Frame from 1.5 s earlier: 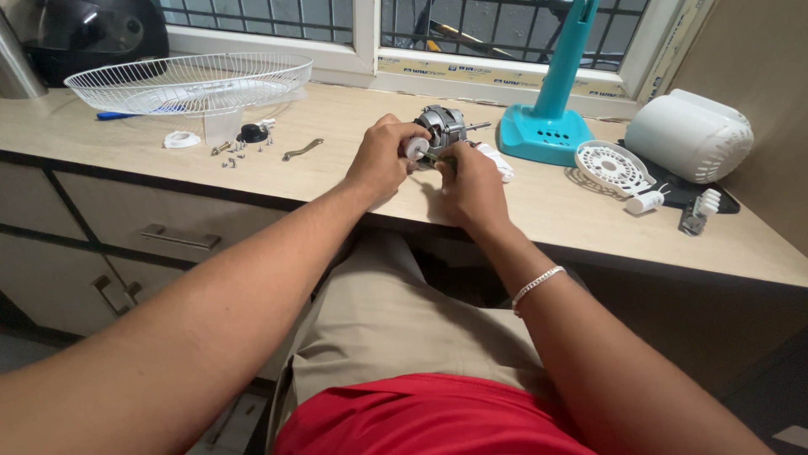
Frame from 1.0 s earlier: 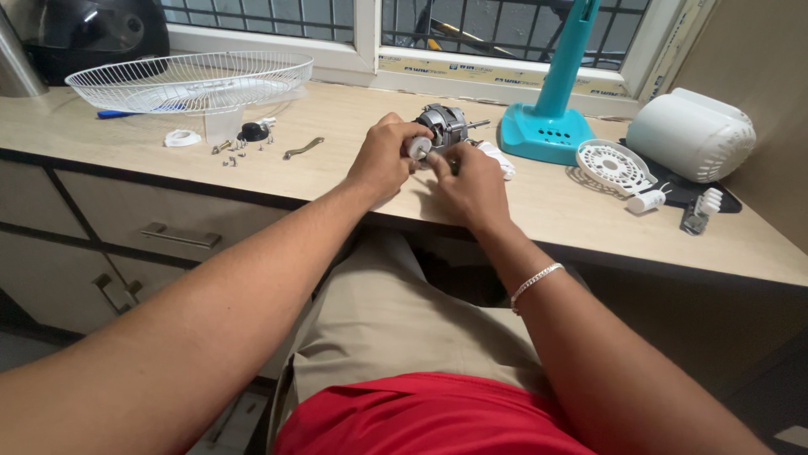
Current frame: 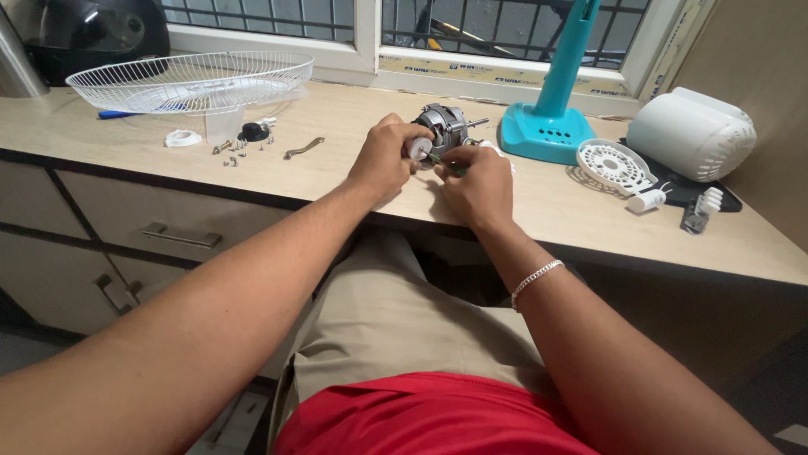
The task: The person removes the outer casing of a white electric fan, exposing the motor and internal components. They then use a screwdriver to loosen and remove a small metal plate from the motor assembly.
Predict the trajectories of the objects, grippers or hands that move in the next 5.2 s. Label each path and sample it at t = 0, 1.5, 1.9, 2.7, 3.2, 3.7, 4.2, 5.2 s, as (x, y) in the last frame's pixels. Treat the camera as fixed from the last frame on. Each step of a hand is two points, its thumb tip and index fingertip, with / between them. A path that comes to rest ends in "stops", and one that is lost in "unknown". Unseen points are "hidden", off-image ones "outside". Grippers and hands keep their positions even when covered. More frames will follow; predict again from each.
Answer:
right hand: (436, 166)/(443, 154) (437, 171)/(436, 153) (440, 159)/(447, 158) (450, 151)/(447, 169) (451, 151)/(445, 170) (447, 154)/(448, 164) (444, 158)/(445, 160) (444, 170)/(442, 150)

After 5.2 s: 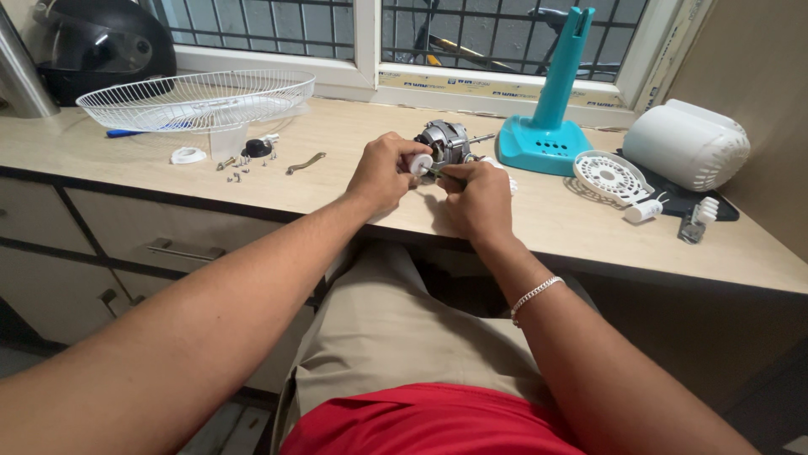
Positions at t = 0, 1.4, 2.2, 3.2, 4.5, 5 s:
green-handled screwdriver: (444, 178) (439, 174) (450, 182) (442, 172) (444, 171) (459, 157)
right hand: (444, 184)/(442, 165) (444, 170)/(447, 180) (439, 186)/(439, 172) (448, 165)/(451, 179) (455, 161)/(453, 179) (467, 156)/(471, 164)

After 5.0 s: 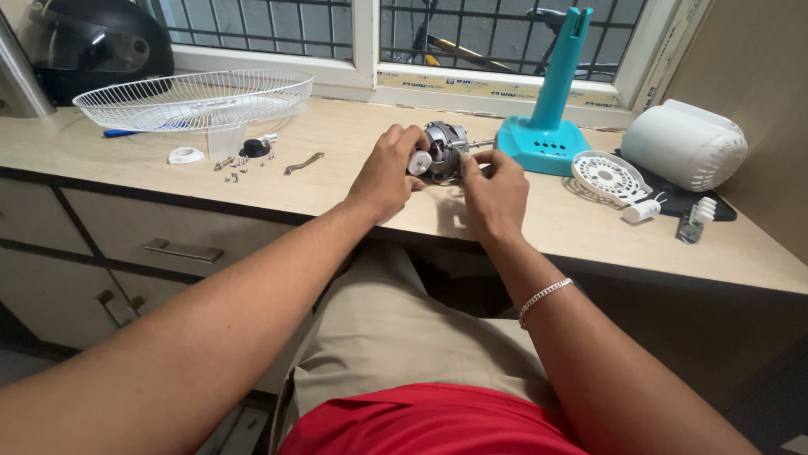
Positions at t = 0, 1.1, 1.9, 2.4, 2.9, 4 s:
green-handled screwdriver: (460, 157) (456, 155) (455, 156) (445, 172) (441, 171) (438, 173)
left hand: (422, 188)/(425, 148) (415, 175)/(434, 151) (417, 178)/(436, 152) (413, 175)/(431, 151) (411, 179)/(432, 147) (420, 179)/(407, 132)
right hand: (467, 156)/(472, 165) (461, 157)/(470, 166) (461, 158)/(467, 166) (453, 166)/(451, 181) (446, 164)/(441, 187) (444, 164)/(440, 192)

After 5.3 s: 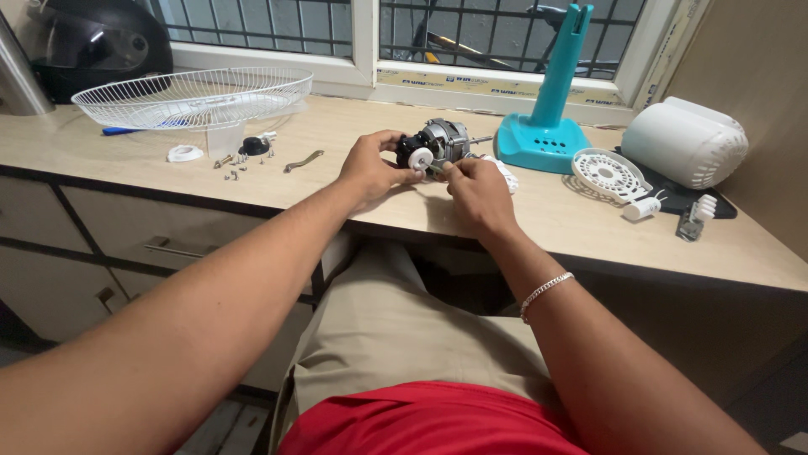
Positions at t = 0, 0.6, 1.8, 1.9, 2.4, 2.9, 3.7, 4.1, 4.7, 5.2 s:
green-handled screwdriver: (439, 171) (456, 175) (444, 170) (445, 170) (445, 170) (449, 169) (481, 161) (473, 129) (468, 132) (465, 131)
left hand: (420, 178)/(409, 140) (423, 181)/(409, 143) (424, 178)/(409, 140) (424, 179)/(408, 140) (424, 180)/(407, 140) (425, 176)/(412, 150) (423, 174)/(411, 140) (425, 164)/(423, 138) (424, 160)/(424, 138) (424, 157)/(423, 135)
right hand: (445, 164)/(445, 181) (443, 174)/(446, 161) (453, 164)/(451, 175) (452, 161)/(451, 175) (452, 162)/(452, 173) (445, 171)/(452, 169) (456, 151)/(471, 152) (467, 113)/(469, 124) (457, 121)/(463, 126) (454, 124)/(462, 123)

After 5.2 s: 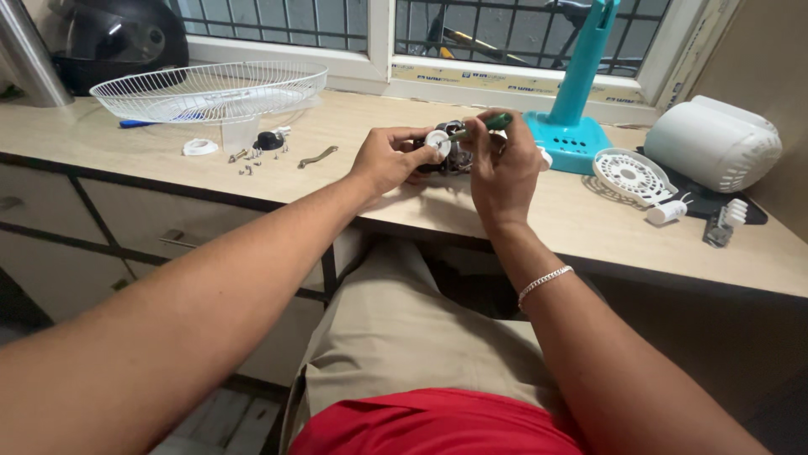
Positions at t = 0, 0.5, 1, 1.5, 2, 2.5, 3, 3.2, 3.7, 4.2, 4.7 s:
green-handled screwdriver: (481, 128) (480, 128) (490, 128) (503, 140) (498, 141) (482, 141) (472, 139) (476, 140) (471, 140) (469, 137) (478, 134)
left hand: (437, 154)/(437, 132) (438, 155)/(438, 132) (441, 160)/(439, 139) (445, 171)/(434, 145) stops
right hand: (469, 120)/(478, 120) (470, 120)/(479, 118) (480, 116)/(488, 120) (494, 127)/(497, 133) (488, 130)/(495, 131) (463, 139)/(479, 131) (453, 138)/(480, 122) (465, 140)/(482, 120) (451, 141)/(477, 98) (445, 141)/(472, 99) (470, 141)/(485, 90)

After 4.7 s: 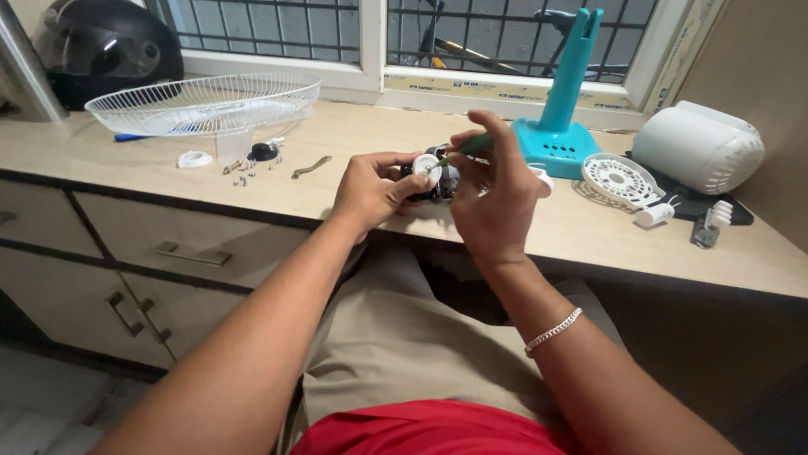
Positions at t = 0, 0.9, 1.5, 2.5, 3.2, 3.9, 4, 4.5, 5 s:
right hand: (459, 157)/(471, 108) (454, 147)/(471, 107) (457, 156)/(491, 109) (453, 157)/(467, 108) (448, 148)/(465, 113) (449, 149)/(474, 103) (445, 149)/(461, 111) (452, 144)/(469, 101) (453, 147)/(463, 98)

